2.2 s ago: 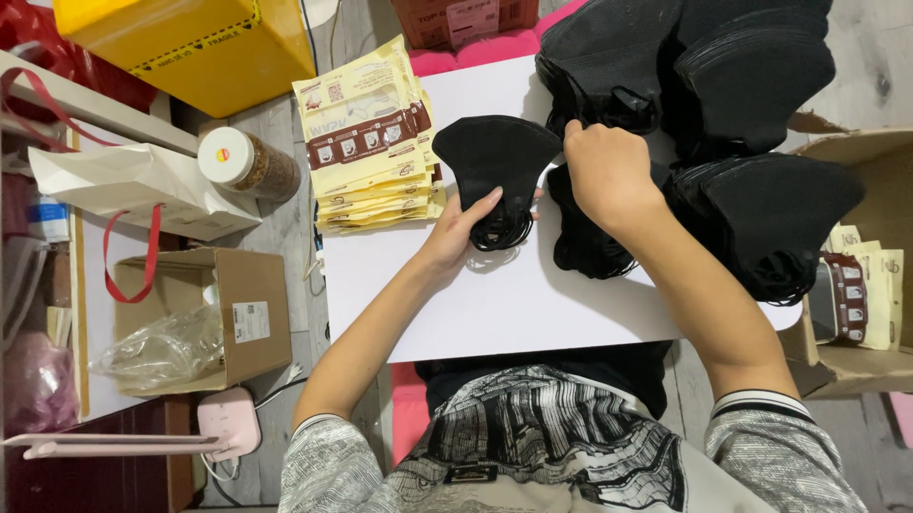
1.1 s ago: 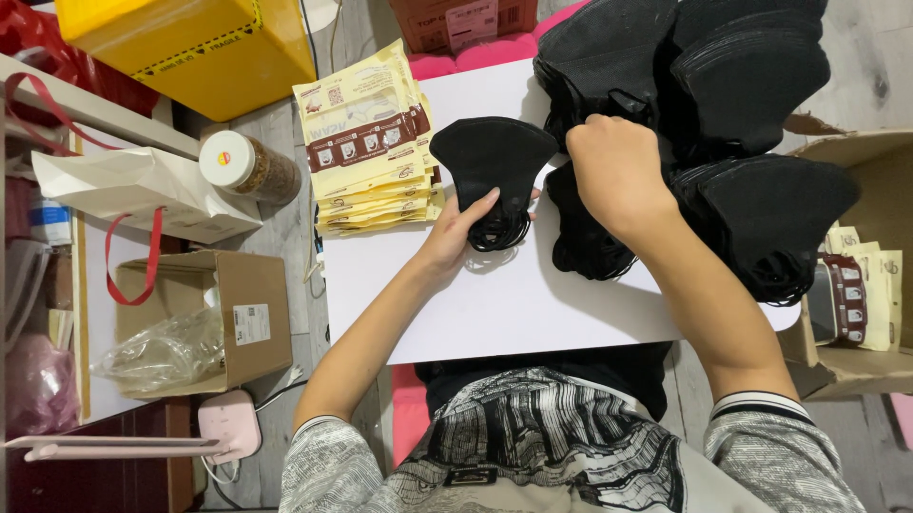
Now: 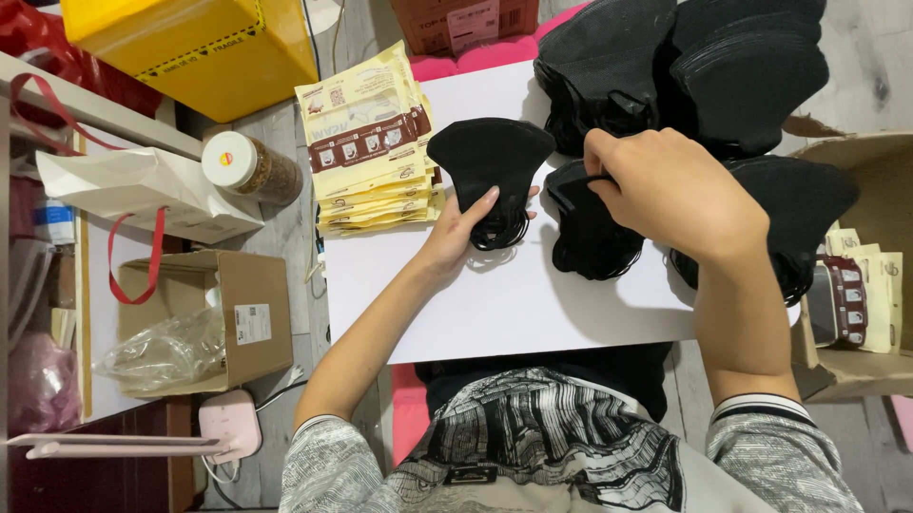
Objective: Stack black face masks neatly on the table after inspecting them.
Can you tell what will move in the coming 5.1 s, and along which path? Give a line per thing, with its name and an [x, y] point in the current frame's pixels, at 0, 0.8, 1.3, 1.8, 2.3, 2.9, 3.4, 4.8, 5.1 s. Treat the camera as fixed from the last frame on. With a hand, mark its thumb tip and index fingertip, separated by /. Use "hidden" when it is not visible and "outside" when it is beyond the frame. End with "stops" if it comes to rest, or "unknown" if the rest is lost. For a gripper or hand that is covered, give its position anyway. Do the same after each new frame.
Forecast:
single black face mask: [592, 214] [595, 209] [581, 203] [571, 194] [561, 202] [553, 211] [527, 225] [505, 254] [493, 238]
left hand: [497, 190]/[519, 176] [497, 191]/[517, 175] [497, 190]/[516, 178] [495, 193]/[506, 183] [496, 193]/[503, 180] [496, 193]/[506, 182] [497, 194]/[504, 184] [501, 195]/[512, 186] [505, 198]/[515, 206]
right hand: [599, 185]/[607, 175] [571, 162]/[584, 151] [554, 149]/[590, 143] [582, 145]/[588, 138] [582, 174]/[565, 162] [572, 205]/[547, 193] [546, 214]/[537, 202] [527, 232]/[526, 224] [522, 219]/[536, 208]

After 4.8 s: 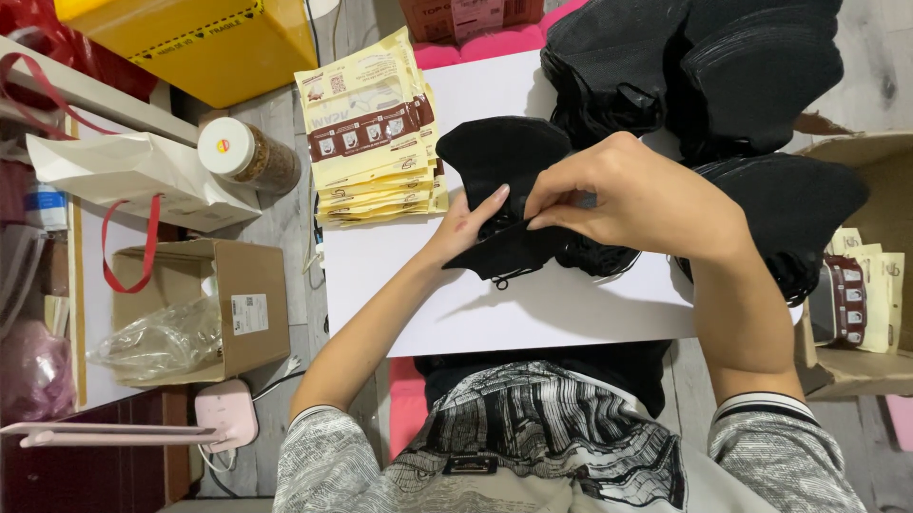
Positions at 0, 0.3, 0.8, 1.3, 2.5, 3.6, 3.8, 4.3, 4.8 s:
stack of black face masks: [501, 161] [494, 155] [492, 146] [495, 172] [502, 185] [500, 185] [491, 193] [496, 213] [487, 210]
single black face mask: [509, 249] [498, 233] [497, 199] [498, 190] [503, 188] hidden hidden hidden hidden
left hand: [505, 189]/[515, 179] [509, 191]/[518, 199] [512, 206]/[529, 193] [509, 221]/[537, 194] [511, 218]/[541, 193] [488, 206]/[517, 190] [412, 183]/[494, 164] [472, 184]/[497, 150] [453, 188]/[469, 160]
right hand: [532, 227]/[532, 219] [528, 214]/[543, 203] [529, 171]/[547, 161] [528, 162]/[550, 153] [536, 154]/[558, 142] [529, 149]/[561, 141] [518, 165]/[548, 151] [526, 184]/[533, 168] [518, 207]/[530, 175]

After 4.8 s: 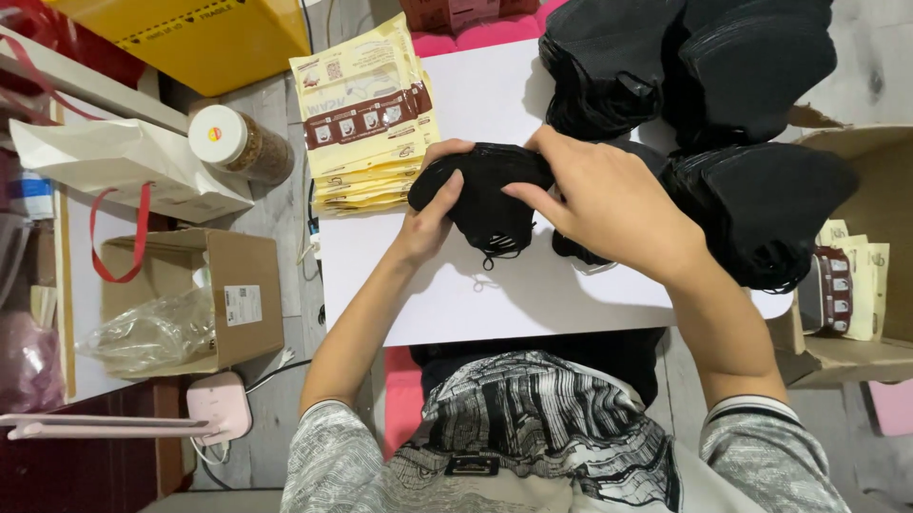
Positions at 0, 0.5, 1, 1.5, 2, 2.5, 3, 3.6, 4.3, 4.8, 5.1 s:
stack of black face masks: [485, 194] [516, 231] [496, 261] [492, 250] [497, 253] [512, 262] [519, 241] [521, 212] [508, 160] stops
left hand: [451, 172]/[467, 144] [487, 233]/[480, 197] [502, 264]/[490, 247] [495, 260]/[491, 235] [500, 263]/[482, 240] [482, 259]/[507, 225] [530, 273]/[526, 233] [536, 243]/[535, 217] [535, 175]/[533, 159] [530, 162]/[526, 150] [525, 166]/[521, 156]
right hand: [518, 190]/[529, 158] [535, 230]/[550, 200] [502, 270]/[497, 242] [491, 266]/[494, 199] [506, 254]/[504, 230] [539, 259]/[553, 238] [550, 223]/[564, 207] [553, 200]/[569, 181] [597, 175]/[592, 145] [589, 185]/[612, 135] [608, 177]/[617, 141]

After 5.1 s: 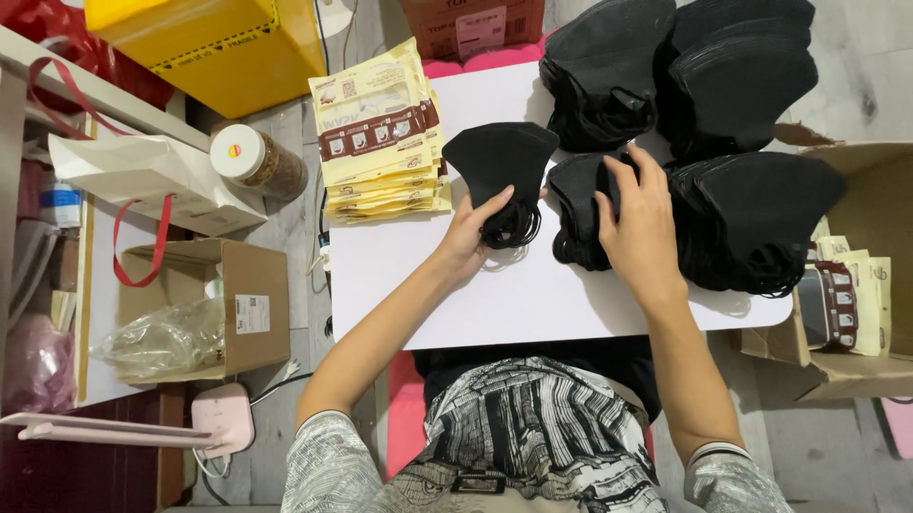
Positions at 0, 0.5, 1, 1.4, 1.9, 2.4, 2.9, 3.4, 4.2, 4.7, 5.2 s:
stack of black face masks: [502, 174] [508, 176] [510, 179] [510, 178] [510, 164] [481, 149] [498, 169] [494, 168] [491, 161] [492, 159] [506, 191]
single black face mask: [585, 188] [585, 188] [582, 189] [573, 189] [488, 224] [435, 198] [438, 258] [407, 260] [440, 216] [450, 198] [458, 180]
left hand: [520, 183]/[518, 175] [524, 190]/[521, 175] [529, 194]/[526, 179] [521, 194]/[518, 178] [516, 199]/[518, 186] [500, 204]/[501, 193] [512, 200]/[516, 189] [511, 196]/[512, 183] [510, 209]/[506, 188] [512, 218]/[511, 196] [514, 225]/[517, 208]
right hand: [600, 195]/[608, 161] [600, 196]/[610, 161] [600, 199]/[605, 162] [604, 213]/[611, 191] [528, 247]/[553, 217] [493, 178]/[503, 170] [533, 216]/[513, 212] [539, 213]/[545, 203] [522, 195]/[534, 184] [526, 179]/[538, 171] [530, 162]/[541, 152]

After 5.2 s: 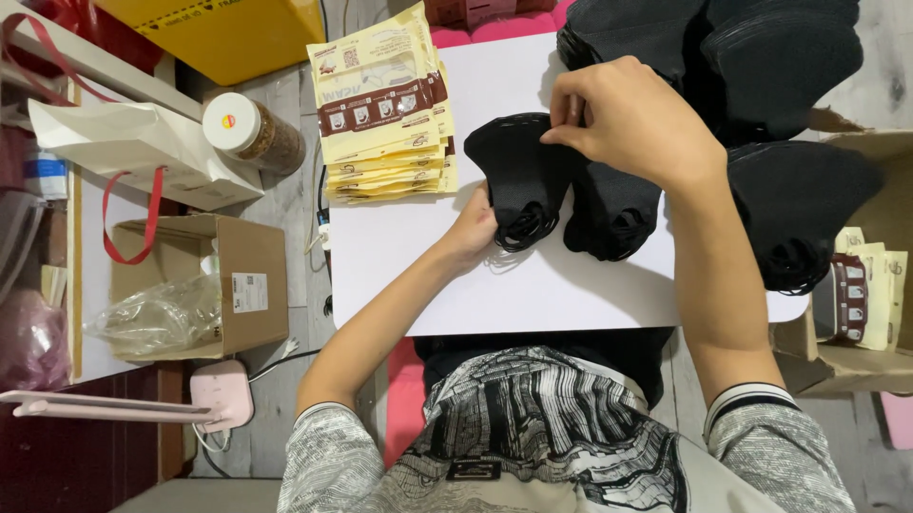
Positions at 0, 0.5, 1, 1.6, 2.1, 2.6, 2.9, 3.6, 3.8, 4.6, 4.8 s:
stack of black face masks: [519, 171] [518, 174] [521, 175] [531, 183] [534, 184] [535, 182] [528, 191] [535, 192] [536, 191] stops
left hand: [527, 207]/[530, 189] [519, 209]/[525, 188] [515, 214]/[521, 186] [532, 213]/[544, 191] [538, 204]/[548, 204] [538, 201]/[550, 191] [533, 221]/[537, 183] [540, 233]/[560, 197] [559, 228]/[576, 193] [538, 213]/[553, 202] [540, 214]/[561, 200]
right hand: [551, 141]/[564, 131] [546, 139]/[566, 117] [547, 136]/[566, 130] [557, 143]/[574, 131] [562, 143]/[577, 133] [570, 165]/[573, 128] [564, 169]/[568, 138] [569, 166]/[575, 138] stops

